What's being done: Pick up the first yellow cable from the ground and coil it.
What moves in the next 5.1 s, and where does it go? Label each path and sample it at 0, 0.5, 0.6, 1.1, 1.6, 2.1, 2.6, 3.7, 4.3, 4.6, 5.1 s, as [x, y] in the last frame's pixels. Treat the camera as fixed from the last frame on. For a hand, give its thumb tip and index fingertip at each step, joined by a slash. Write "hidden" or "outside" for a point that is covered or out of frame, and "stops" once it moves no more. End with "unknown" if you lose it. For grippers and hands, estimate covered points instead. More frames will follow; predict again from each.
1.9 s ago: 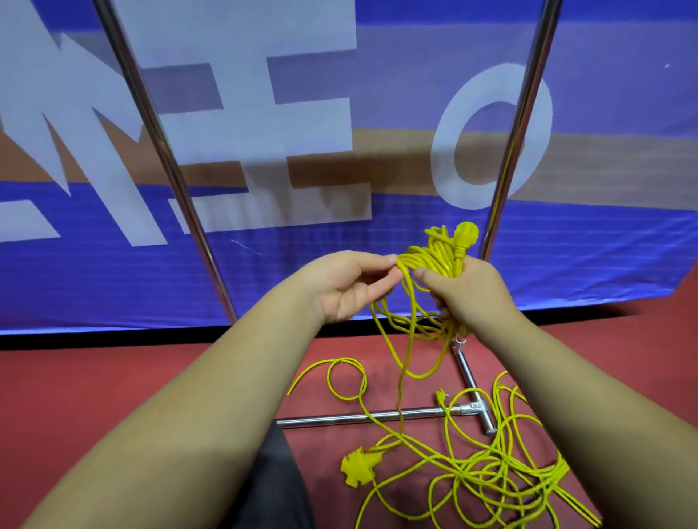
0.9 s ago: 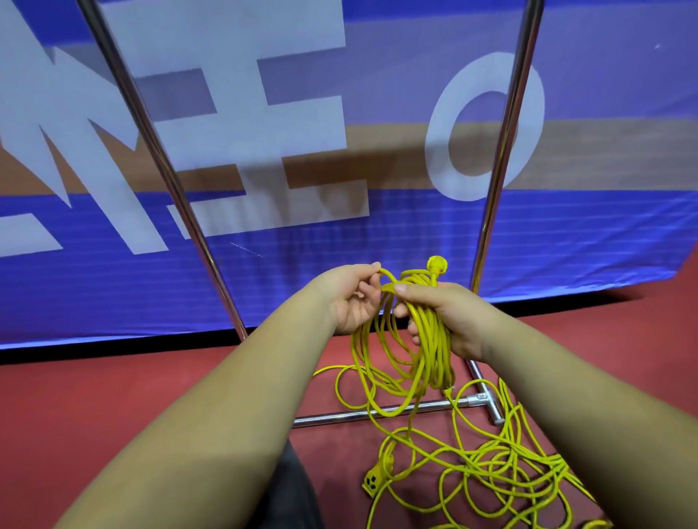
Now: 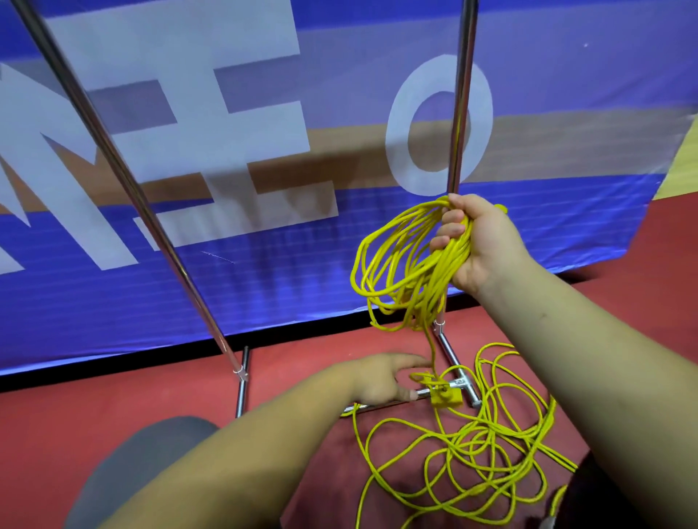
yellow extension cord with multi-socket head: [420, 262] [431, 258] [438, 254] [498, 241] [394, 308] [366, 325] [367, 325] [370, 325] [379, 319] [382, 313] [377, 310]
left hand: [416, 395]/[426, 359] [397, 443]/[401, 421] [401, 438]/[391, 425] [395, 326]/[393, 335] [343, 245]/[342, 264] [297, 243]/[302, 248] [324, 277]/[342, 275] [345, 272]/[336, 264] [339, 247]/[341, 243] [340, 248]/[337, 248] [320, 266]/[332, 278]
right hand: [445, 200]/[453, 209] [466, 189]/[475, 199] [467, 187]/[476, 194] [453, 218]/[457, 237] [381, 274]/[389, 290] [365, 259]/[354, 302] [357, 263]/[347, 290] [364, 256]/[356, 284] [378, 270]/[371, 276] [373, 276]/[371, 276] [367, 271]/[367, 289]

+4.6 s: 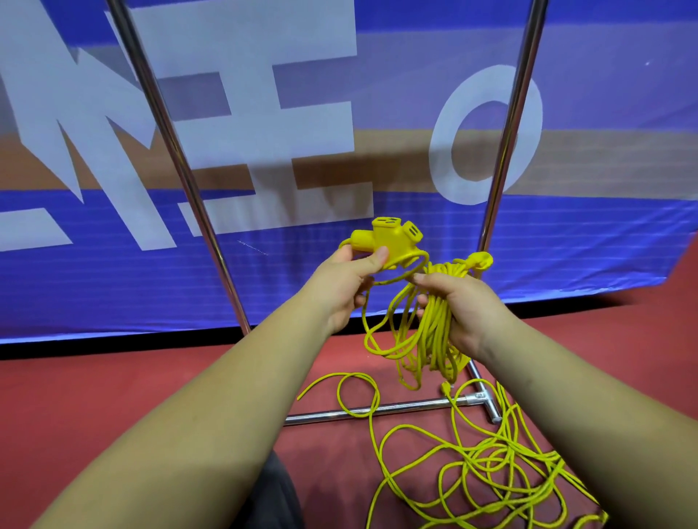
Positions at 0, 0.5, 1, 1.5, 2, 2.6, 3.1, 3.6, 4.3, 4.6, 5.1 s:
yellow extension cord with multi-socket head: [420, 316] [414, 313] [426, 313] [443, 298] [438, 302] [437, 319] [447, 366] [439, 355] [393, 288] [394, 293] [395, 299]
left hand: [384, 248]/[380, 248] [359, 264]/[369, 278] [411, 369]/[416, 360] [413, 306]/[410, 317] [431, 363]/[412, 339] [387, 315]/[367, 284] [408, 337]/[442, 279] [419, 300]/[420, 295] [353, 252]/[358, 259] [354, 251]/[356, 262] [367, 267]/[363, 253]
right hand: [414, 279]/[411, 279] [409, 274]/[409, 291] [409, 273]/[413, 288] [439, 242]/[431, 261] [443, 245]/[448, 256] [426, 265]/[440, 269] [420, 331]/[435, 334] [424, 303]/[436, 306] [390, 306]/[423, 236] [425, 277]/[430, 276] [421, 279]/[415, 272]

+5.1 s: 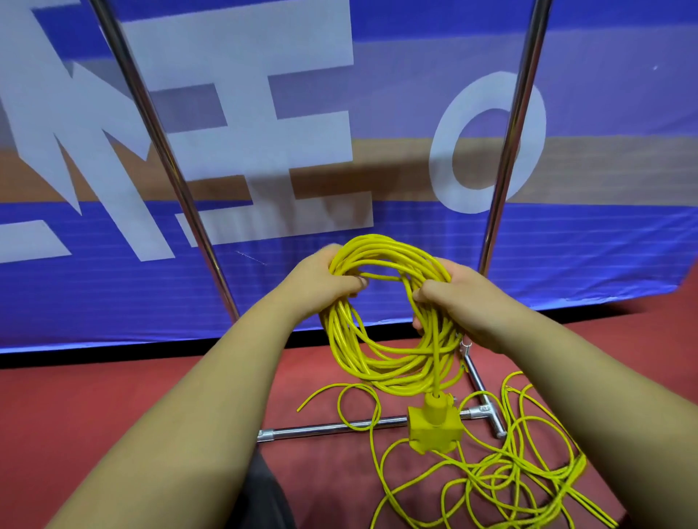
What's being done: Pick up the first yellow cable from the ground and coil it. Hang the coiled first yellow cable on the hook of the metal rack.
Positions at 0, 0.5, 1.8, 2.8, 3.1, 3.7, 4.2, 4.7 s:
yellow extension cord with multi-socket head: [393, 316] [404, 332] [386, 298] outside outside outside outside outside
left hand: [363, 282]/[360, 267] [384, 307]/[378, 283] [370, 266]/[350, 244] outside outside outside outside outside
right hand: [419, 296]/[413, 289] [409, 307]/[412, 296] [418, 270]/[417, 265] outside outside outside outside outside

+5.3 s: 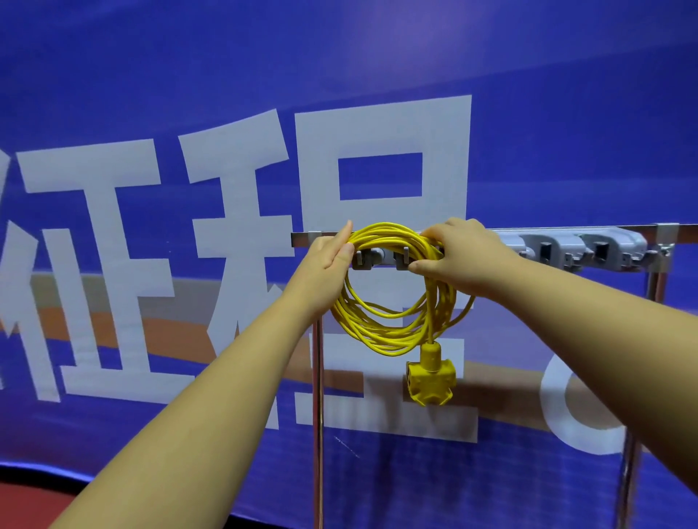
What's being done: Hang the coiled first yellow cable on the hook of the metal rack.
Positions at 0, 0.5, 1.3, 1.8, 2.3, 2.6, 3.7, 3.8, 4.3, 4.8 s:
left hand: [348, 241]/[346, 218] [354, 245]/[353, 232] [379, 227]/[375, 226] [364, 238]/[368, 230] [352, 246]/[358, 236] [354, 260]/[357, 235] [336, 286]/[357, 235] [340, 290]/[354, 237] [345, 274]/[354, 235] [347, 268]/[358, 241]
right hand: [404, 264]/[421, 253] [411, 261]/[426, 257] [394, 234]/[418, 226] [407, 259]/[425, 230] [411, 278]/[435, 241] [426, 284]/[439, 273] [391, 314]/[398, 337] [390, 302]/[392, 318] [388, 318]/[387, 340] [373, 310]/[370, 328]

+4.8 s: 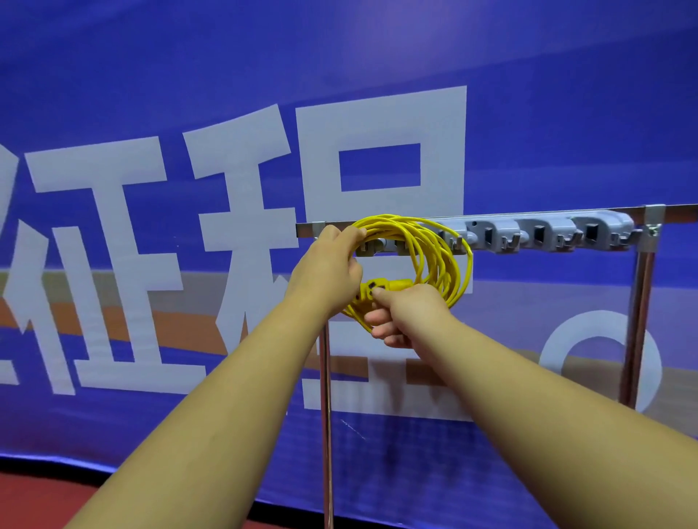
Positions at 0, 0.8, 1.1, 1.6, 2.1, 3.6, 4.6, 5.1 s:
yellow extension cord with multi-socket head: [404, 270] [392, 279] [395, 276] [388, 277] [390, 278] [393, 277] [390, 275] [394, 279]
left hand: [351, 254]/[360, 229] [362, 242]/[359, 228] [354, 235]/[358, 225] [358, 248]/[359, 226] [356, 244]/[349, 238] [360, 216]/[356, 216] [355, 233]/[362, 213] [357, 225]/[364, 222]
right hand: [376, 293]/[374, 310] [402, 255]/[436, 216] [418, 227]/[419, 229] [428, 254]/[437, 209] [411, 249]/[425, 222] [417, 216]/[413, 202] [415, 218]/[404, 204] [418, 222]/[407, 217]

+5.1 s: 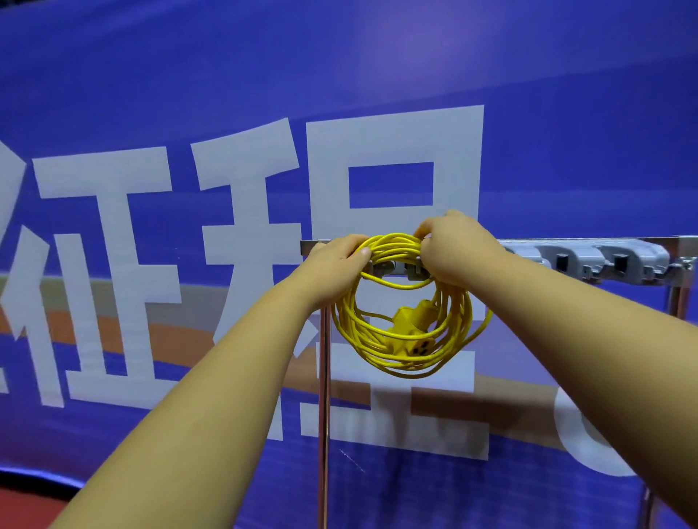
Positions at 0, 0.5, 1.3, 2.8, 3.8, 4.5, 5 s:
yellow extension cord with multi-socket head: [404, 305] [401, 301] [402, 306] [401, 307] [447, 423] outside [459, 413]
left hand: [366, 246]/[372, 242] [362, 266]/[362, 232] [373, 279]/[358, 250] [387, 257]/[379, 246] [438, 342]/[427, 323] [512, 485]/[511, 450] [443, 329]/[425, 333]
right hand: [431, 245]/[419, 239] [432, 253]/[420, 226] [428, 273]/[410, 236] [418, 266]/[431, 249] [463, 388]/[472, 354] [544, 473]/[538, 451] [470, 345]/[473, 327]

